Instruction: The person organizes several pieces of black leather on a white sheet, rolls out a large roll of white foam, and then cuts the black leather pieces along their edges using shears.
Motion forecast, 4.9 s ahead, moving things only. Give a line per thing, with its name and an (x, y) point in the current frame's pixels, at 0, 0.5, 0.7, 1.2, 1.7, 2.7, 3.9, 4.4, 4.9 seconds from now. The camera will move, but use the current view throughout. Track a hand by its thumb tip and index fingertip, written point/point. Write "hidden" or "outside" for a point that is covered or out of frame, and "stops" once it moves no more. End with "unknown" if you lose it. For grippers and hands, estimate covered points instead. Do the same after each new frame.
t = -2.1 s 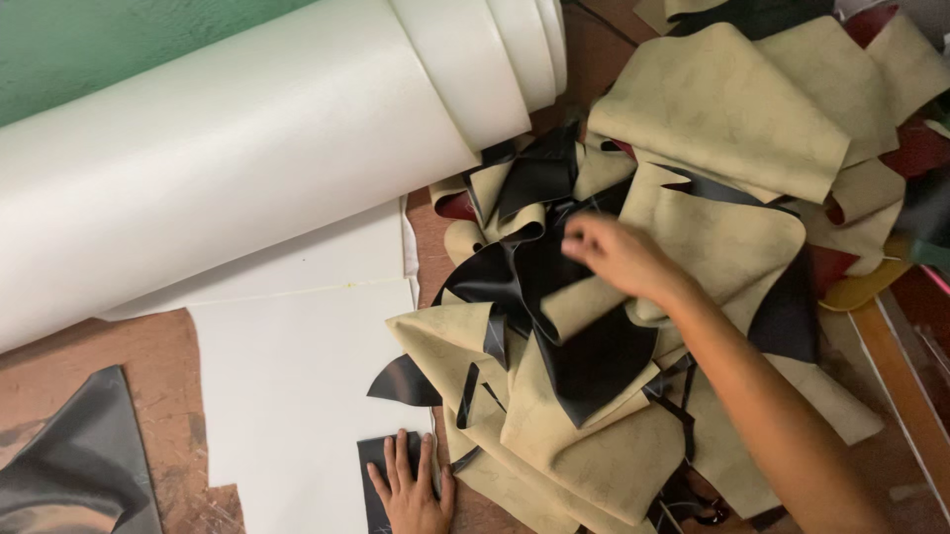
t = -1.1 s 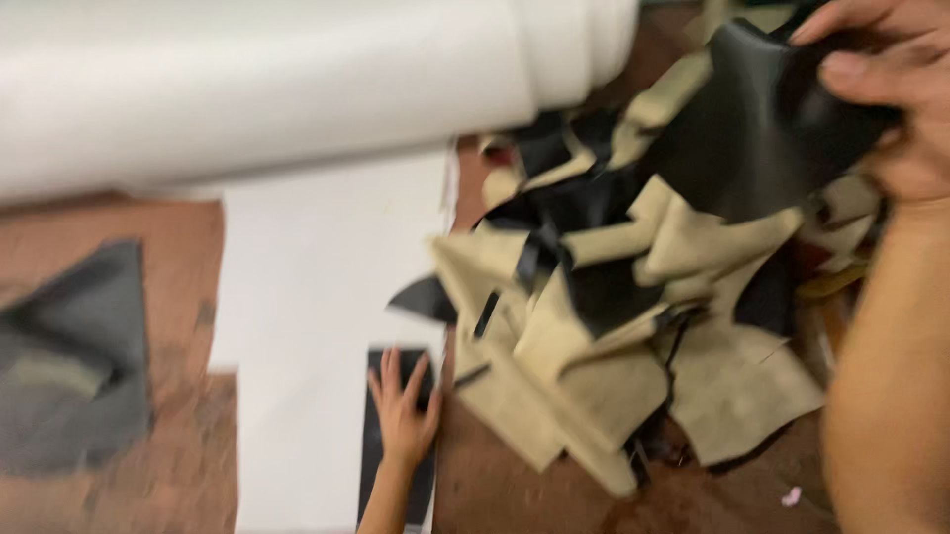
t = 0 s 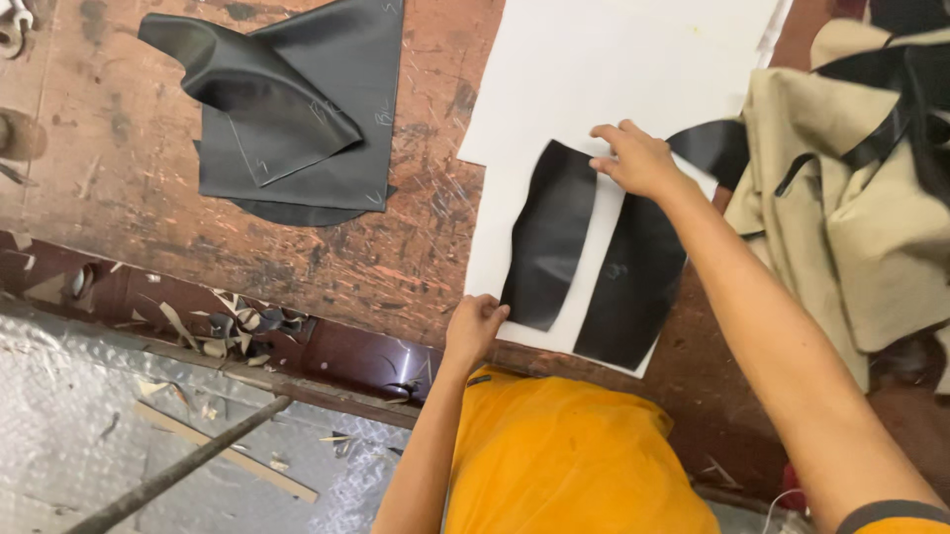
curved black leather strip: (551, 234) (535, 220) (530, 217) (527, 214) (483, 225) (413, 181) hidden (428, 130) (428, 130)
left hand: (508, 307)/(497, 306) (496, 247)/(490, 208) (493, 247)/(498, 208) (495, 179)/(496, 150) (473, 165)/(457, 162) (486, 201)/(482, 160) (541, 201)/(550, 183) (621, 190)/(619, 178) (627, 196)/(625, 185)
right hand: (592, 167)/(590, 138) (559, 258)/(580, 244) (563, 243)/(569, 242) (543, 268)/(561, 256) (562, 287)/(569, 269) (548, 256)/(544, 238) (927, 289)/(935, 284) (880, 186)/(897, 203) (799, 71)/(814, 30)

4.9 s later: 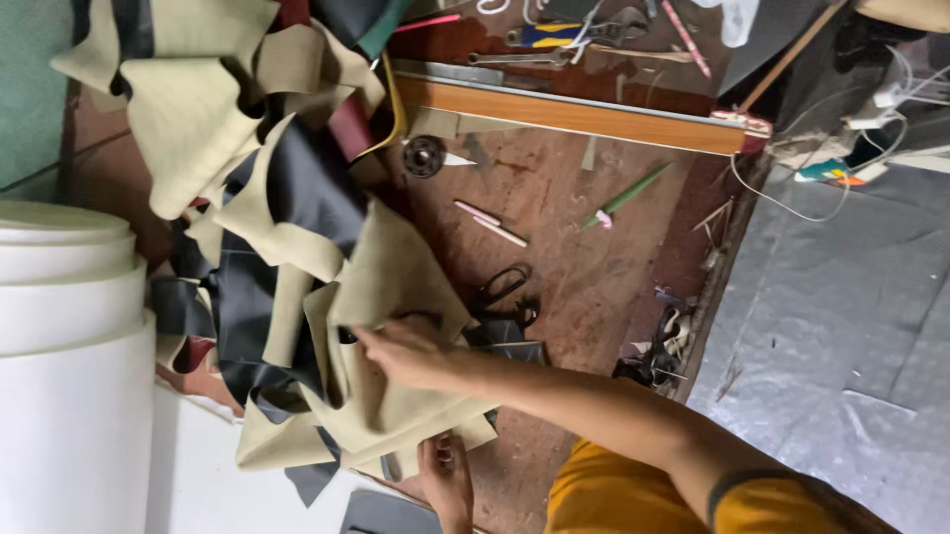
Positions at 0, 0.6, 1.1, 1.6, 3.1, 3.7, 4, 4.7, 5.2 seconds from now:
curved black leather strip: (378, 518) (378, 518) (378, 518) (366, 498) (370, 431) (361, 455) (364, 468) (382, 469) (372, 432)
white marking pen: (500, 233) hidden hidden outside outside outside outside outside outside
large black leather panel with beige back: (393, 274) (505, 207) (475, 179) (475, 179) (475, 179) (475, 179) (475, 179) (475, 179) hidden
left hand: (455, 440)/(446, 432) (456, 430)/(450, 423) (472, 503)/(462, 494) outside outside/(296, 528) outside outside (335, 529)/(326, 524) outside
right hand: (373, 349)/(345, 325) (561, 233)/(557, 200) unknown

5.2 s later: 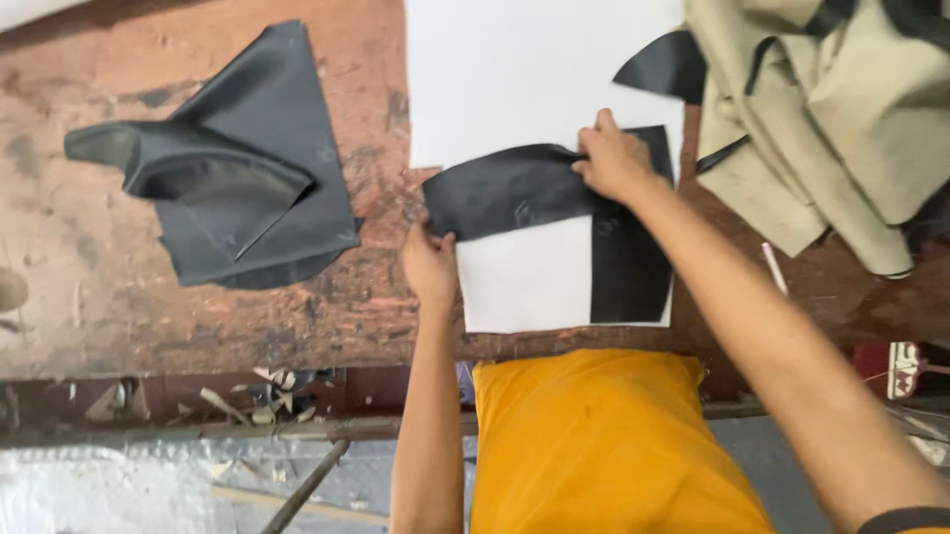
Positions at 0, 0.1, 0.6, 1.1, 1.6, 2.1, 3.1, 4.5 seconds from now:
curved black leather strip: (520, 190) (518, 192) (526, 233) (521, 243) (538, 226) (539, 217) (543, 231) (520, 208)
left hand: (452, 241)/(422, 220) (451, 234)/(434, 222) (457, 159)/(451, 142) (484, 202)/(463, 171) (509, 176)/(505, 143) (505, 209)/(504, 171) (513, 206)/(512, 177) (454, 252)/(433, 216)
right hand: (574, 168)/(583, 143) (576, 168)/(587, 153) (573, 304)/(574, 286) (559, 276)/(567, 271) (573, 268)/(581, 257) (581, 266)/(594, 248) (576, 278)/(586, 244) (638, 247)/(661, 231)

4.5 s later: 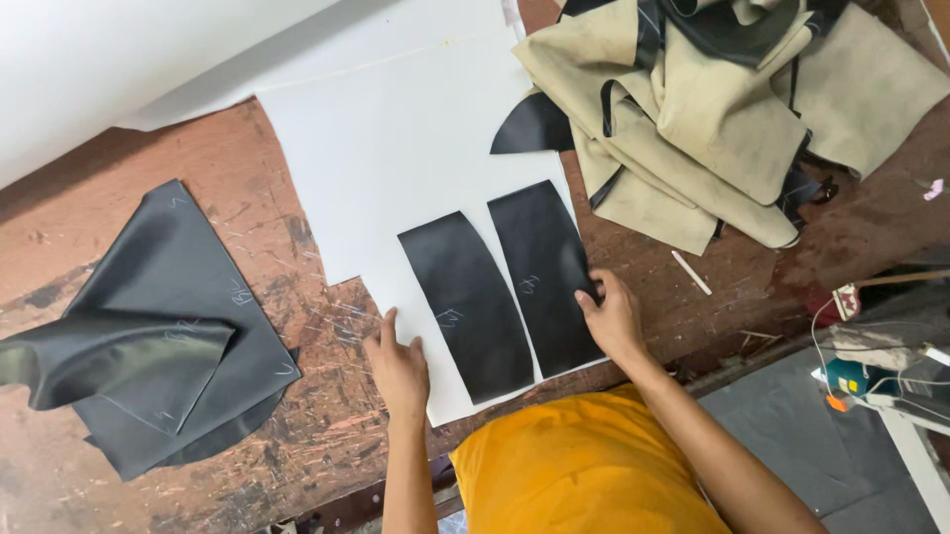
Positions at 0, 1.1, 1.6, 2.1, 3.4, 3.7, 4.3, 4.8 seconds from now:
crumpled bunch of beige and black leather: (683, 119) (697, 65) outside outside outside outside outside outside
left hand: (417, 338)/(390, 311) (622, 167)/(616, 119) (701, 10)/outside outside (699, 244)/(695, 222) (666, 267)/(660, 247) (671, 251)/(673, 230) (663, 267)/(664, 250)
right hand: (581, 289)/(596, 269) (693, 87)/(676, 50) unknown

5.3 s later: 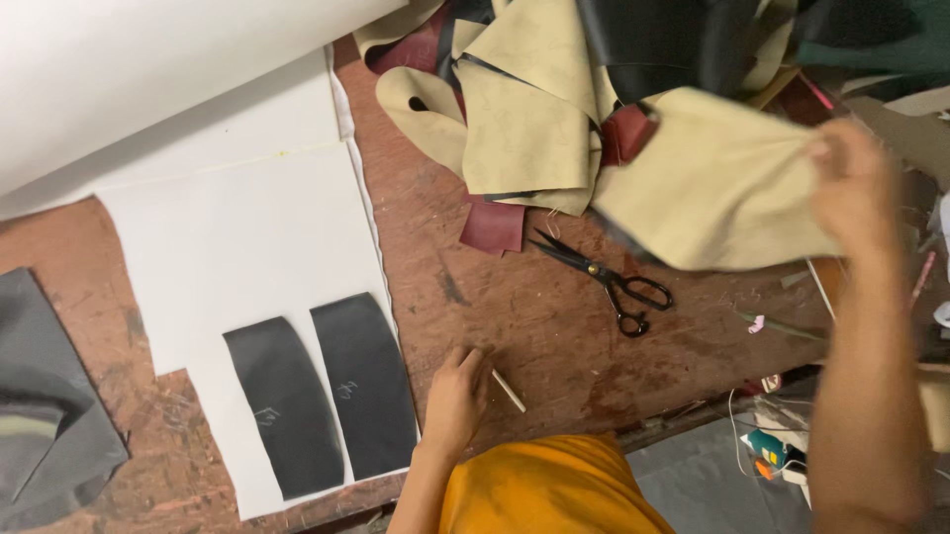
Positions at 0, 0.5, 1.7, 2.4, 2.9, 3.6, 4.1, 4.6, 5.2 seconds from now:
large black leather panel with beige back: (712, 185) (589, 351) (182, 295) (147, 191) (216, 222) outside stops
square black leather piece with beige back: hidden hidden hidden hidden hidden hidden (444, 11) (444, 11) outside
folded beige leather scrap: (531, 111) (531, 111) (531, 111) (531, 111) (531, 111) (538, 36) (720, 166) outside outside
left hand: (484, 366)/(490, 346) (532, 350)/(512, 308) (195, 250)/(172, 222) (149, 228)/(103, 190) (233, 266)/(209, 211) (408, 292)/(410, 273) (401, 281)/(404, 259) (423, 306)/(428, 292) (412, 284)/(415, 268)
right hand: (809, 150)/(806, 151) (712, 245)/(715, 218) (411, 184)/(407, 175) (378, 175)/(388, 148) (303, 206)/(334, 174) (571, 65)/(591, 64) (667, 89)/(673, 75) outside outside

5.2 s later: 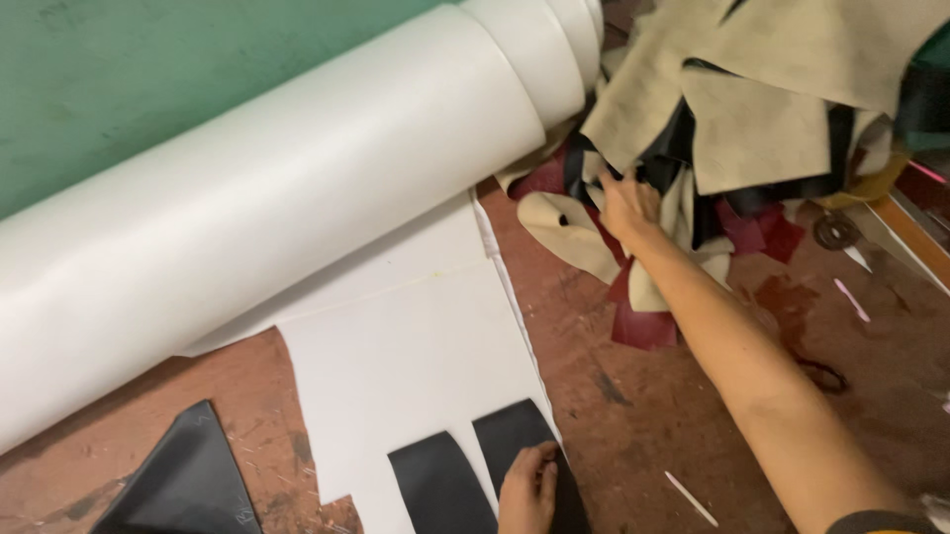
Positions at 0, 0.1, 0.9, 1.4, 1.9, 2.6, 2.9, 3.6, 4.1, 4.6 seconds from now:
square black leather piece with beige back: (653, 171) (659, 153) (597, 384) (292, 391) (397, 361) (365, 377) (374, 383) (377, 390) (374, 404) (373, 387)
left hand: (550, 461)/(552, 444) (543, 458)/(544, 440) (578, 397)/(527, 338) (285, 425)/(283, 414) (373, 422)/(356, 400) (346, 400)/(321, 373) (352, 380)/(334, 351) (344, 368)/(337, 342) (354, 381)/(331, 360) (418, 418)/(399, 383)
right hand: (610, 204)/(607, 172) (628, 180)/(621, 160) (647, 282)/(649, 260) (477, 281)/(466, 283) (501, 317)/(511, 299) (467, 352)/(476, 335) (474, 342)/(486, 332) (481, 322)/(491, 322) (483, 366)/(504, 349) (499, 398)/(510, 348)

